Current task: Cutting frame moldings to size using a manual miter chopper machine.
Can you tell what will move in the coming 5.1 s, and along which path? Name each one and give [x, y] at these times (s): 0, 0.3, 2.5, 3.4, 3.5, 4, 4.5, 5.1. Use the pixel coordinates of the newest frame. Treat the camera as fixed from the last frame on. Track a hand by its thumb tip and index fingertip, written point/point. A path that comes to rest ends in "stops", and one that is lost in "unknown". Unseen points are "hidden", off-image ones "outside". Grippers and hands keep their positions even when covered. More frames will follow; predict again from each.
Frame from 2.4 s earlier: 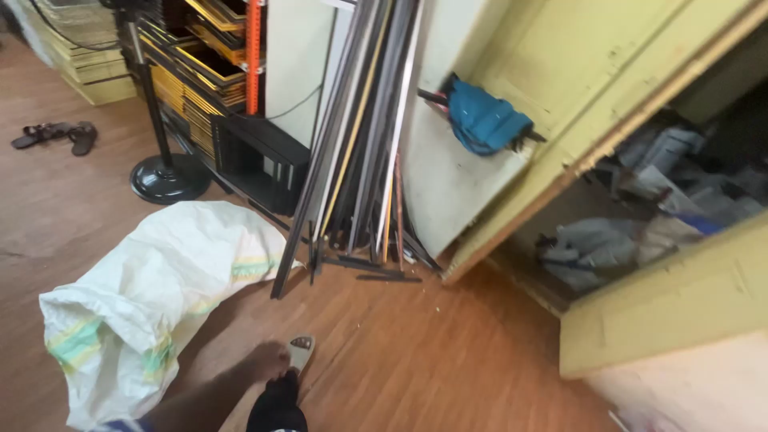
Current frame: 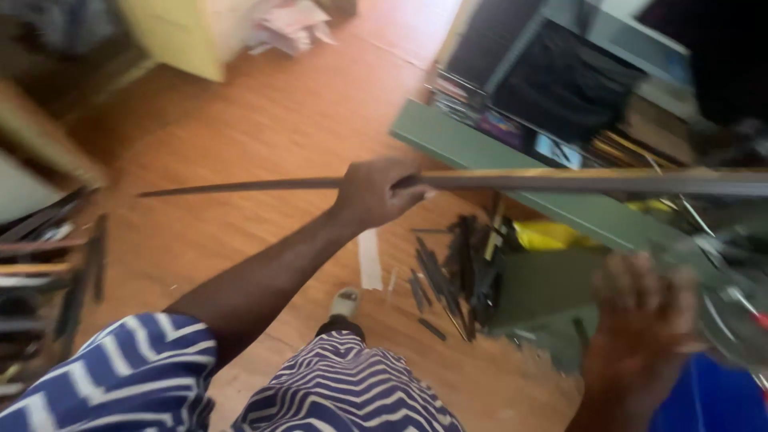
long black and gold molding strip: [456, 180] [380, 190] [438, 196] [503, 236] [482, 234] [493, 240] [505, 255] [514, 251]
left hand: [433, 191]/[415, 173] [322, 171]/[319, 154] [431, 75]/[441, 74] [581, 300]/[591, 304] [581, 300]/[591, 304] [576, 298]/[586, 304] [563, 292]/[565, 292] [577, 295]/[581, 295]
right hand: [696, 334]/[665, 278] outside [533, 266]/[544, 268] [533, 285]/[541, 276] [539, 302]/[545, 289] unknown

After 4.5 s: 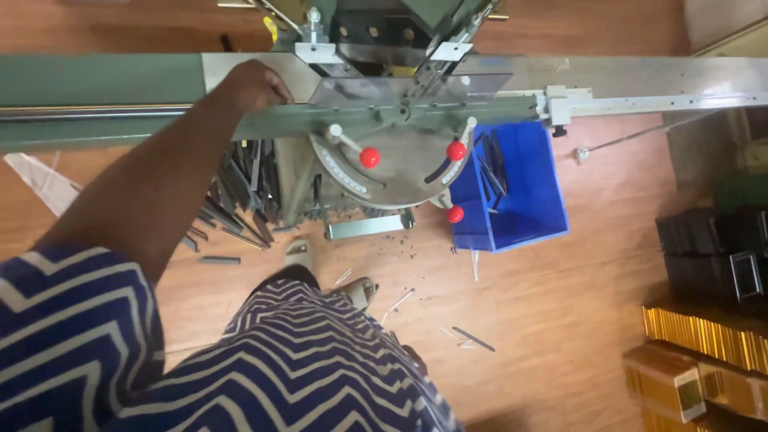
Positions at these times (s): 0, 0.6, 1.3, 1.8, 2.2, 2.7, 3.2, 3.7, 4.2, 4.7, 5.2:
long black and gold molding strip: [168, 112] [166, 100] [233, 97] [236, 103] [233, 105] [230, 100] [226, 100] [233, 100] [233, 103] [240, 102] [229, 110]
chopper lever with red knob: [455, 215] [455, 215] [454, 209] [464, 200] [468, 190] [469, 197] [469, 199] [480, 186] [478, 183] [481, 182] [447, 219]
left hand: [282, 104]/[288, 101] [287, 100]/[294, 96] [289, 99]/[294, 100] [281, 103]/[284, 104] [286, 107]/[289, 106] [285, 103]/[292, 103] [285, 103]/[292, 101] [294, 108]/[295, 106] [288, 106]/[293, 105] [289, 107]/[290, 108] [302, 110]/[305, 109]
right hand: [391, 404]/[394, 408] [449, 218]/[464, 201] [433, 197]/[448, 184] [441, 190]/[449, 184] [444, 184]/[450, 178] [452, 189]/[457, 186] [448, 190]/[459, 179] [465, 185]/[467, 168] [459, 183]/[465, 173] [464, 180]/[466, 167] [428, 202]/[443, 199]

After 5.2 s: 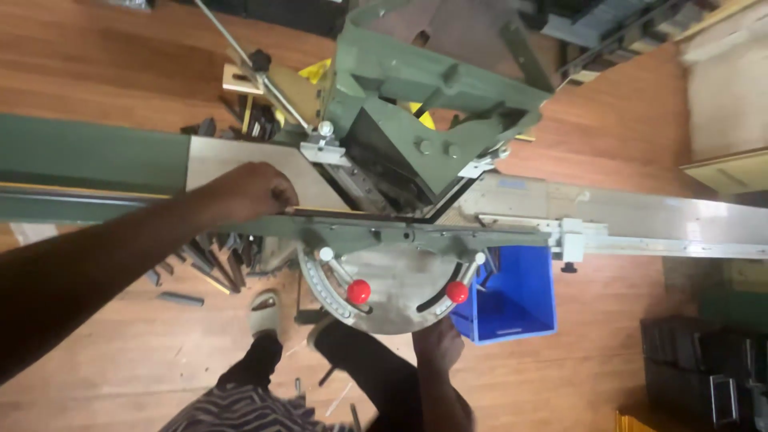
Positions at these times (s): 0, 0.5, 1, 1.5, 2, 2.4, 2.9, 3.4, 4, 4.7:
long black and gold molding strip: [204, 203] [218, 192] [222, 201] [232, 200] [219, 202] [215, 202] [216, 209] [207, 205] [167, 199] [151, 187]
short cut molding piece: hidden hidden hidden hidden hidden hidden hidden hidden [455, 219] [515, 186]
chopper lever with red knob: [438, 343] [440, 340] [440, 341] [442, 338] [467, 314] [469, 315] [478, 303] [478, 313] [432, 342] [432, 342]
left hand: [291, 210]/[296, 206] [266, 200]/[270, 196] [297, 206]/[296, 205] [300, 202]/[311, 201] [292, 208]/[297, 208] [298, 210]/[300, 209] [293, 210]/[294, 211] [293, 209]/[297, 207] [303, 208]/[302, 203] [301, 201]/[305, 199]
right hand: [420, 311]/[437, 310] [420, 307]/[436, 314] [419, 310]/[435, 314] [422, 306]/[435, 310] [449, 295]/[456, 293] [448, 296]/[453, 294] [452, 288]/[468, 272] [452, 297]/[461, 292] [540, 238]/[535, 237] [522, 203]/[530, 200]

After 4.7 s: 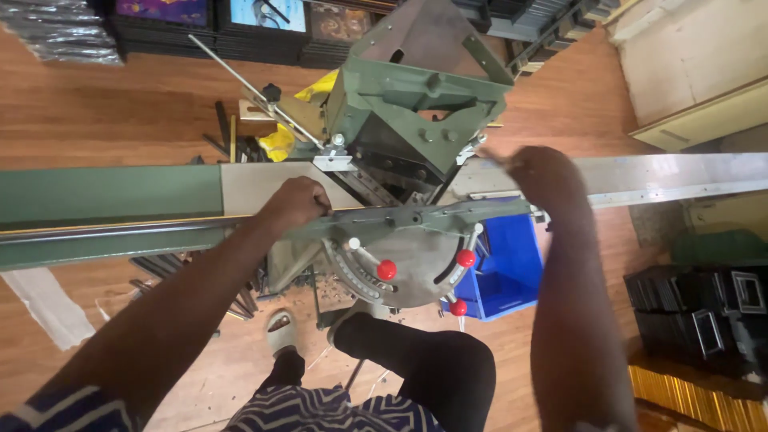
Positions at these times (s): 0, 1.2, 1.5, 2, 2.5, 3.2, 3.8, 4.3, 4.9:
long black and gold molding strip: [198, 223] [232, 224] [250, 223] [230, 228] [225, 226] [228, 223] [210, 228] [184, 229] [206, 227]
short cut molding piece: [502, 161] [411, 255] stops
short cut molding piece: hidden hidden hidden hidden hidden hidden [449, 204] [445, 205] [489, 284]
chopper lever with red knob: [458, 307] [459, 314] [456, 306] [470, 286] [474, 280] [479, 278] [449, 320] stops
left hand: [325, 211]/[327, 210] [315, 213]/[320, 211] [315, 214]/[324, 212] [318, 220]/[302, 216] [320, 214]/[307, 208] [328, 220]/[310, 214] [321, 216]/[315, 213] [291, 221]/[290, 218] [309, 217]/[314, 211]
right hand: [510, 173]/[515, 170] [452, 303]/[454, 305] [432, 292]/[445, 290] [443, 276]/[452, 274] [447, 270]/[455, 268] [453, 274]/[463, 273] [529, 214]/[528, 214] [458, 209]/[448, 202] [481, 293]/[479, 294]

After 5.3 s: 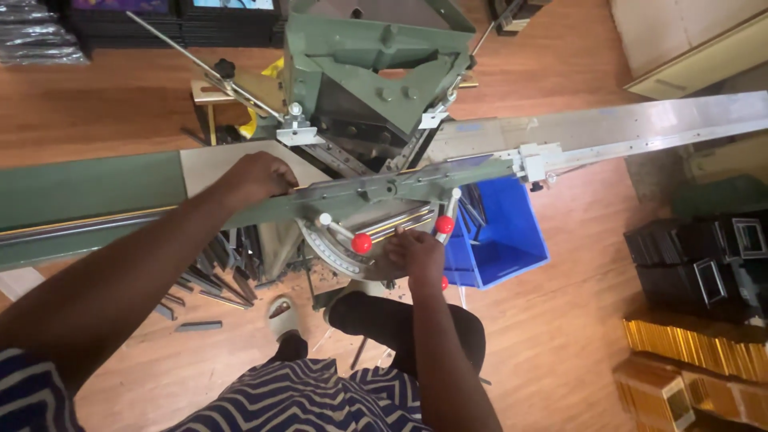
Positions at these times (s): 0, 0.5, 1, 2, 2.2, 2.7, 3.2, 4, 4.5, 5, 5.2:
long black and gold molding strip: [198, 208] [217, 198] [223, 199] [223, 196] [226, 196] [203, 198] [180, 203] [185, 199] [189, 204] [198, 208] [208, 208]
short cut molding piece: hidden hidden hidden hidden hidden [433, 158] [433, 158] [602, 156] [410, 239] [402, 232] [402, 232]
chopper lever with red knob: [442, 283] [437, 281] [464, 255] [470, 231] [472, 231] [437, 281] [431, 288] stops
left hand: [288, 193]/[291, 187] [299, 190]/[296, 184] [298, 189]/[297, 187] [298, 187]/[298, 187] [297, 187]/[298, 187] [302, 183]/[302, 183] [306, 186]/[295, 184] [307, 180]/[304, 178] [294, 185]/[299, 183] [293, 193]/[299, 188] [300, 193]/[305, 190]
right hand: [403, 230]/[399, 237] [414, 279]/[430, 261] [440, 246]/[449, 248] [444, 233]/[449, 220] [448, 232]/[454, 224] [423, 266]/[432, 268] [451, 145]/[443, 138] [592, 153]/[588, 155] [402, 244]/[403, 241] [450, 253]/[450, 260] [418, 277]/[433, 267]

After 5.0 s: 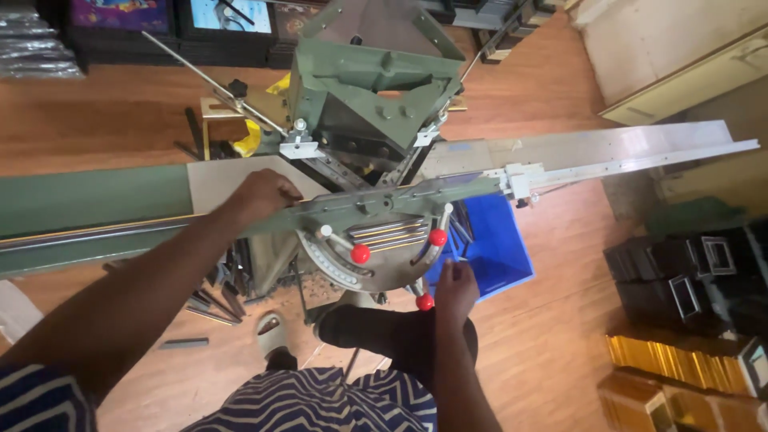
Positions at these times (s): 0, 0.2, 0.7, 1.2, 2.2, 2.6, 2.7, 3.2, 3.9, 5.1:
long black and gold molding strip: [198, 220] [208, 219] [214, 219] [214, 221] [202, 210] [187, 221] [180, 216] [166, 224] [175, 217] [186, 222]
short cut molding piece: hidden hidden hidden hidden [419, 183] [419, 183] [419, 183] [420, 185] [424, 176] [400, 256]
chopper lever with red knob: [425, 301] [429, 298] [454, 270] [453, 271] [439, 286] [426, 301] stops
left hand: [291, 204]/[297, 200] [298, 205]/[303, 201] [295, 202]/[296, 203] [296, 203]/[295, 202] [298, 196]/[299, 195] [317, 188]/[300, 195] [315, 191]/[300, 195] [318, 190]/[304, 199] [318, 187]/[306, 191] [262, 208]/[266, 205]
right hand: [444, 261]/[444, 269] [413, 286]/[427, 276] [431, 259]/[441, 260] [431, 258]/[439, 259] [421, 266]/[431, 269] [466, 248]/[473, 238] [491, 182]/[491, 173] [422, 189]/[412, 188] [446, 172]/[443, 170] [434, 280]/[433, 287]

